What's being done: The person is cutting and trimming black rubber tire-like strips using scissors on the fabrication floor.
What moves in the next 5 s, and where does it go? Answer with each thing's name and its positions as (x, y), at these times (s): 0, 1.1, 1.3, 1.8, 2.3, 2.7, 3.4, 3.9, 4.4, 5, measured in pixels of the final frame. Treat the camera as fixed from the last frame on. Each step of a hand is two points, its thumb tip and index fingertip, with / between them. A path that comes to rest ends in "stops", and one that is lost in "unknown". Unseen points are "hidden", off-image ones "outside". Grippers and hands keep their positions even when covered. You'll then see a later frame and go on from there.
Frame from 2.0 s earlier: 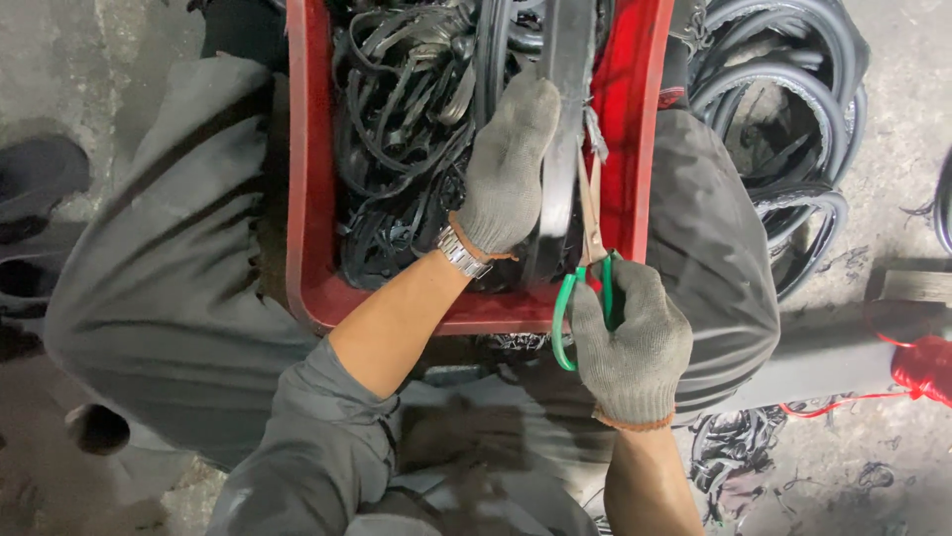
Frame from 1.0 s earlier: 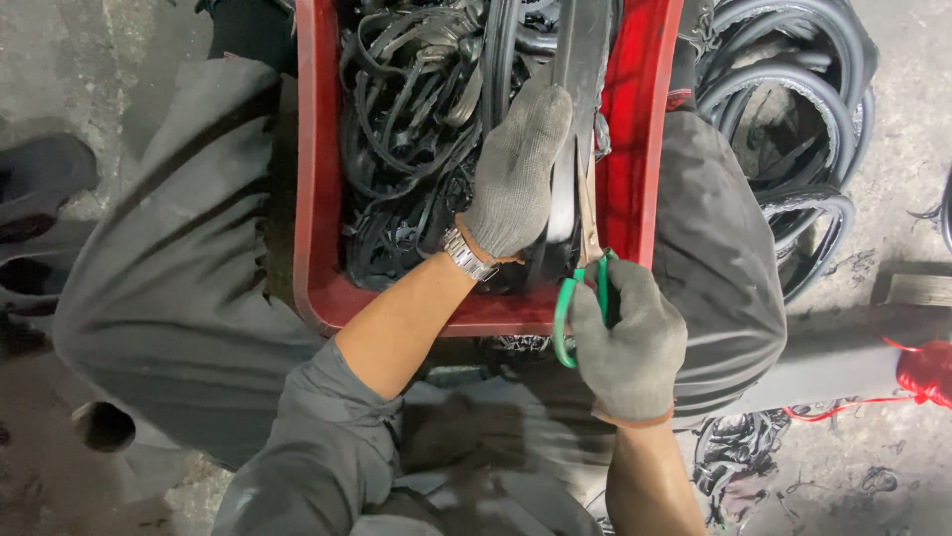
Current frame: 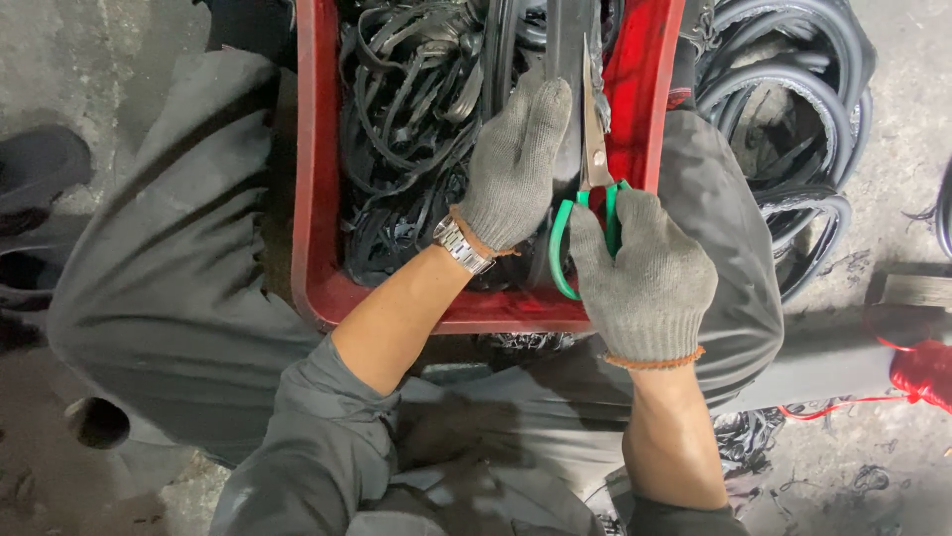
green-handled scissors: (595, 171) (580, 261) (556, 252) (573, 267) (559, 279) (559, 243) (563, 205) (555, 214) (564, 167) (569, 197)
black rubber ring: (565, 74) (577, 70) (544, 95) (544, 115) (535, 121) (541, 110) (537, 112) (534, 107) (540, 90) (528, 117)
left hand: (559, 95)/(572, 89) outside (512, 19)/(545, 12) (506, 75)/(520, 48) (505, 70)/(515, 33) (521, 104)/(526, 55) (517, 89)/(523, 40) (522, 104)/(529, 56) (519, 82)/(532, 47) outside
right hand: (575, 208)/(614, 214) (568, 295)/(592, 276) (546, 283)/(578, 261) (564, 296)/(583, 277) (555, 305)/(572, 285) (547, 275)/(581, 255) (544, 246)/(576, 241) (541, 249)/(574, 246) (542, 208)/(574, 217) (558, 229)/(581, 228)

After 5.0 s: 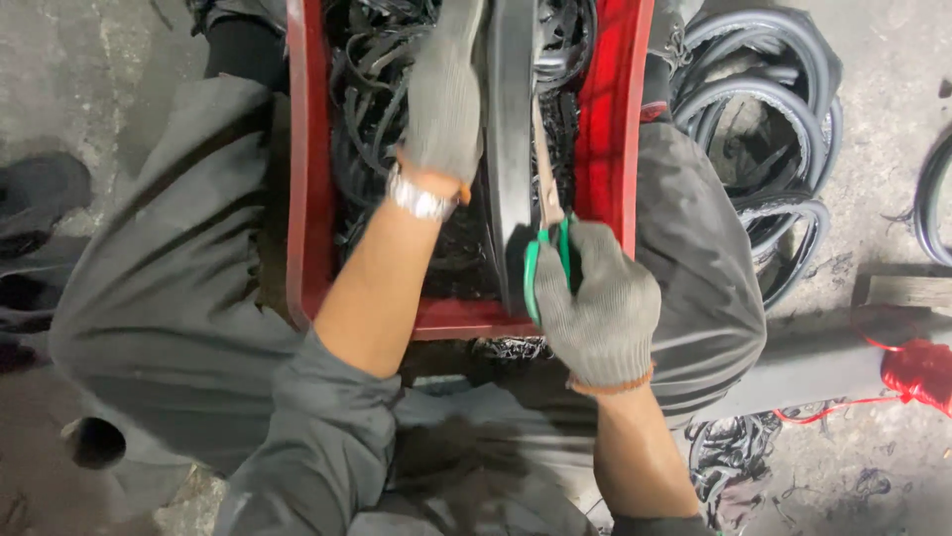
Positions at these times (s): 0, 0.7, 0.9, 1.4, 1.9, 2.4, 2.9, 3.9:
green-handled scissors: (552, 208) (533, 265) (533, 288) (523, 286) (536, 260) (533, 295) (542, 271) (526, 227)
black rubber ring: (512, 134) (514, 122) (502, 132) (492, 136) (505, 136) (500, 140) (510, 141) (504, 125)
left hand: (466, 19)/outside (477, 30)/(522, 3) (467, 33)/(509, 22) (458, 34)/(510, 45) (464, 46)/(518, 56) (466, 42)/(506, 38) (479, 50)/(523, 44) (466, 61)/(502, 45)
right hand: (542, 239)/(565, 238) (524, 297)/(554, 268) (526, 318)/(548, 295) (514, 316)/(540, 294) (528, 293)/(543, 275) (531, 323)/(546, 307) (536, 300)/(551, 280) (507, 262)/(539, 245)

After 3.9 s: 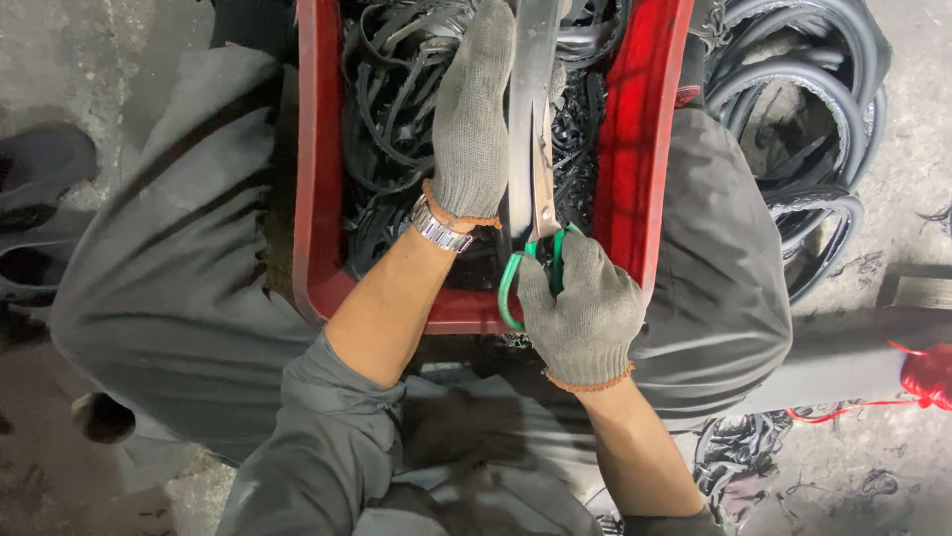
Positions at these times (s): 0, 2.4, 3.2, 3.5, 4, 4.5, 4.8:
green-handled scissors: (544, 220) hidden (536, 164) stops
black rubber ring: (528, 112) (564, 357) outside outside stops
black rubber ring with ragged edge: hidden hidden hidden (752, 258) (749, 251) (760, 253) (830, 234)
right hand: (524, 258)/(559, 241) outside/(763, 395) outside (761, 231)/(772, 230) (654, 173)/(648, 158) (701, 161)/(695, 161) (878, 212)/(870, 200)

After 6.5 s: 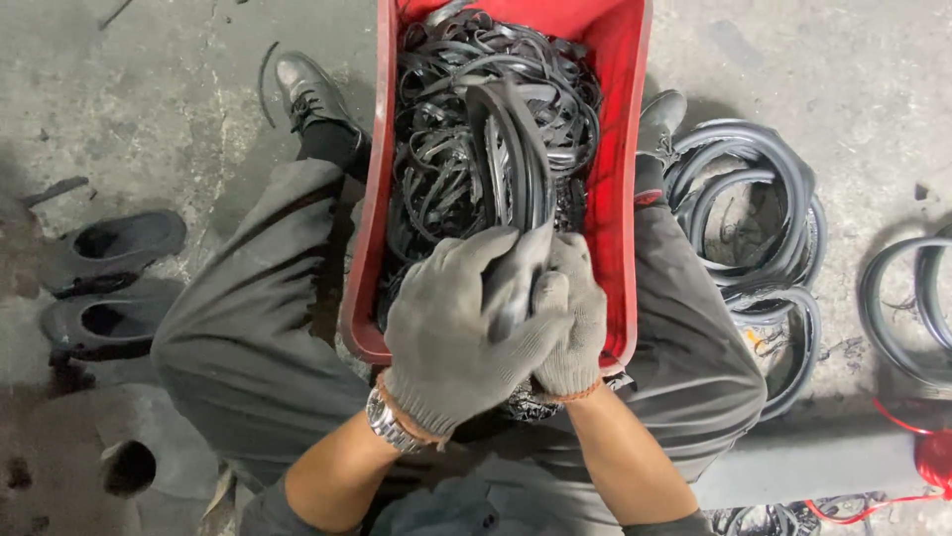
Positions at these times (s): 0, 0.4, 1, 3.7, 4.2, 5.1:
black rubber ring with ragged edge: (513, 201) (538, 196) (524, 214) (540, 308) (486, 269) (635, 299)
left hand: (563, 309)/(514, 228) (527, 219)/(529, 194) (516, 100)/(520, 88) unknown
right hand: (545, 265)/(533, 240) (586, 269)/(559, 242) (544, 319)/(554, 300) (531, 342)/(532, 330) (516, 430)/(522, 407) (718, 414)/(716, 343)

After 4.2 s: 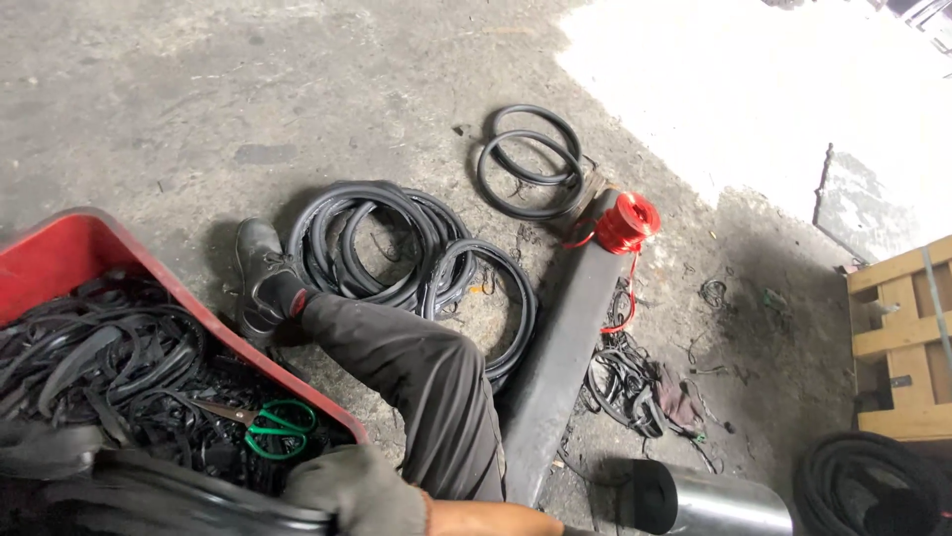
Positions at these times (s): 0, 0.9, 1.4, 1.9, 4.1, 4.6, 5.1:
black rubber ring with ragged edge: (171, 499) (284, 394) (209, 440) (205, 463) (402, 290) (280, 353) (216, 388)
right hand: outside (356, 428)/(334, 373) (334, 470)/(327, 433) (253, 488)/(274, 466) (553, 475)/(508, 432) (378, 380)/(334, 326) (279, 396)/(316, 351)

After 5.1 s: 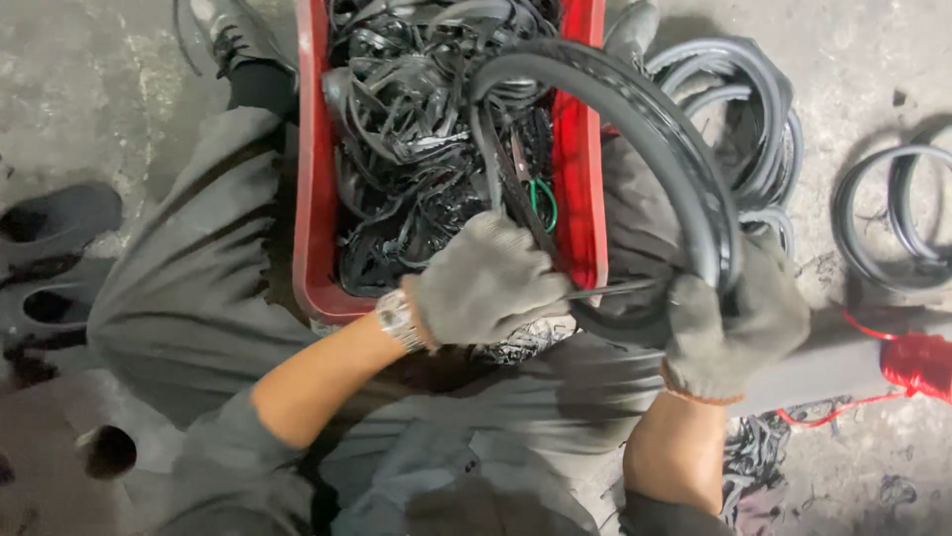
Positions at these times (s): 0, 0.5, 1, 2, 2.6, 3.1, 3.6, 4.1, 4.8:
black rubber ring with ragged edge: (607, 194) (722, 159) (727, 156) (653, 168) (636, 166) (623, 175) (623, 182) (622, 164) (695, 207)
thin black rubber strip: (595, 292) (475, 203) (484, 225) (557, 313) (416, 229) (561, 264) (503, 166) (445, 187) (438, 185)
left hand: (569, 314)/(548, 293) (446, 260)/(418, 261) (438, 209)/(418, 222) (553, 301)/(544, 311) (518, 164)/(483, 182) (563, 263)/(543, 252) (500, 173)/(483, 185) (381, 90)/(374, 88) (439, 221)/(423, 206)
right hand: (695, 277)/(698, 247) (746, 199)/(734, 194) (909, 218)/(877, 225) (696, 280)/(702, 258) (662, 236)/(685, 212) (643, 231)/(663, 222) (659, 253)/(664, 243) (653, 245)/(667, 237) (654, 219)/(665, 225)

